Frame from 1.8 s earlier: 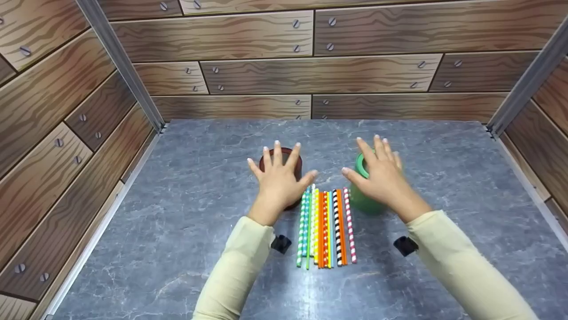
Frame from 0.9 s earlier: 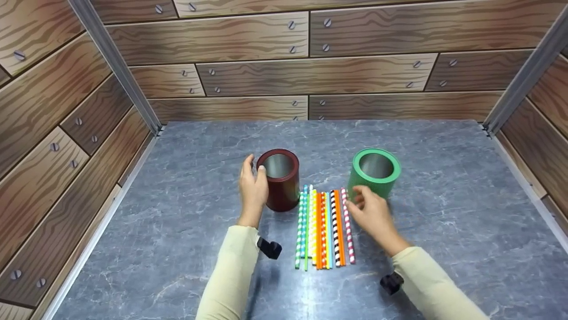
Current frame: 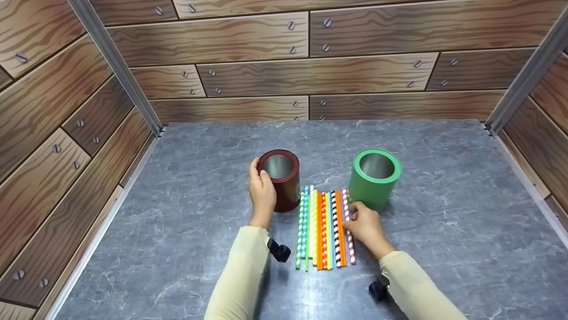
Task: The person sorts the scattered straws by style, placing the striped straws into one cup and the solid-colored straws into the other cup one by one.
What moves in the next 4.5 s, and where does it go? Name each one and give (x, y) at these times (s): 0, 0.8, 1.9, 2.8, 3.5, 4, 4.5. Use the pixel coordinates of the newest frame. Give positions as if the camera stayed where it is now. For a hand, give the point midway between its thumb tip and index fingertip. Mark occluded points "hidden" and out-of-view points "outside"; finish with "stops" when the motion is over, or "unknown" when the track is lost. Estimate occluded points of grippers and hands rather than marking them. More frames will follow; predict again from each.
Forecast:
pink and white striped straw: (349, 227) (350, 226) (341, 188) (327, 138) (298, 159) (287, 171) (285, 169)
right hand: (353, 217) (352, 220) (348, 184) (334, 144) (311, 157) (304, 166) (308, 167)

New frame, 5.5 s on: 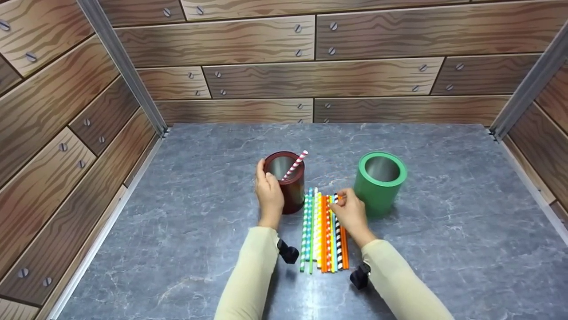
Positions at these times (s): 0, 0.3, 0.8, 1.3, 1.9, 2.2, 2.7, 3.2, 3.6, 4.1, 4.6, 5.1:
black and white striped straw: (338, 232) (338, 232) (338, 232) (333, 231) (336, 230) (336, 227) (333, 224) (329, 214) (324, 194) (321, 166) (318, 145) (309, 152)
right hand: (341, 202) (343, 211) (340, 220) (337, 224) (341, 221) (341, 220) (338, 216) (336, 203) (333, 184) (330, 161) (327, 144) (323, 150)

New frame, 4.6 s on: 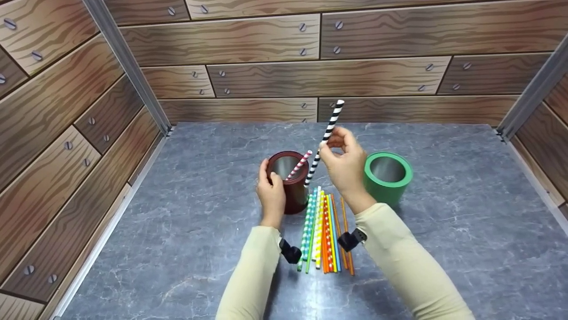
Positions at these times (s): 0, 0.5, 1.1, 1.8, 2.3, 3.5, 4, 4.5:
black and white striped straw: (323, 145) (314, 152) (302, 166) (297, 173) stops
right hand: (332, 144) (328, 150) (315, 166) (309, 175) (311, 174) (332, 202) (329, 212) (330, 218)

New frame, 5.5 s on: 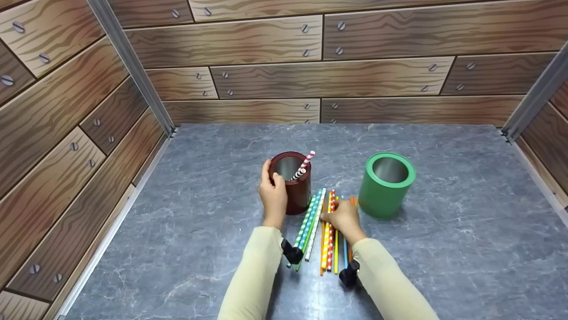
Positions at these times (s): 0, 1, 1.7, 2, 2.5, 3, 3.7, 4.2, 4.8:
red and white striped straw: (331, 230) (332, 217) (336, 195) (338, 183) (342, 165) (342, 152) (317, 163) (307, 171) (294, 174)
right hand: (333, 214) (340, 196) (347, 176) (350, 166) (356, 152) (358, 144) (333, 159) (319, 165) (314, 172)

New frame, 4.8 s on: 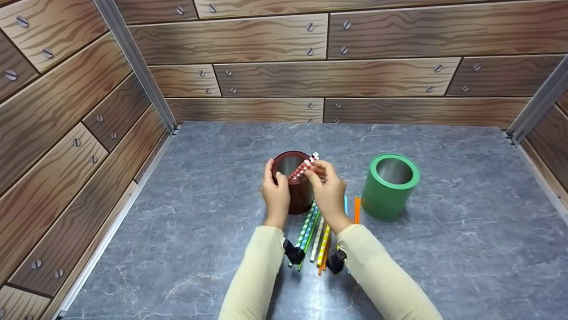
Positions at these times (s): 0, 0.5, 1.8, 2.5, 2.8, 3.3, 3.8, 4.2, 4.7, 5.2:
yellow and white striped straw: (328, 230) (328, 230) (328, 230) (328, 230) (325, 229) (326, 228) (326, 225) (326, 219) (327, 211) (328, 198)
right hand: (317, 171) (325, 175) (339, 206) (334, 215) (334, 215) (333, 214) (334, 209) (335, 203) (336, 195) (337, 183)

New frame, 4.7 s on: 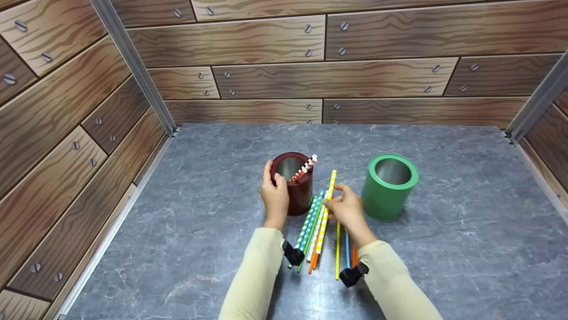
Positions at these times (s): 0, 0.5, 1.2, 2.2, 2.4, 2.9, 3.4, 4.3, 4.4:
yellow and white striped straw: (326, 212) (327, 199) (331, 175) (335, 160) (332, 161) (322, 165) (308, 173) (292, 177) (292, 177)
right hand: (335, 196) (336, 184) (345, 164) (347, 160) (344, 162) (335, 166) (323, 171) (324, 178) (325, 180)

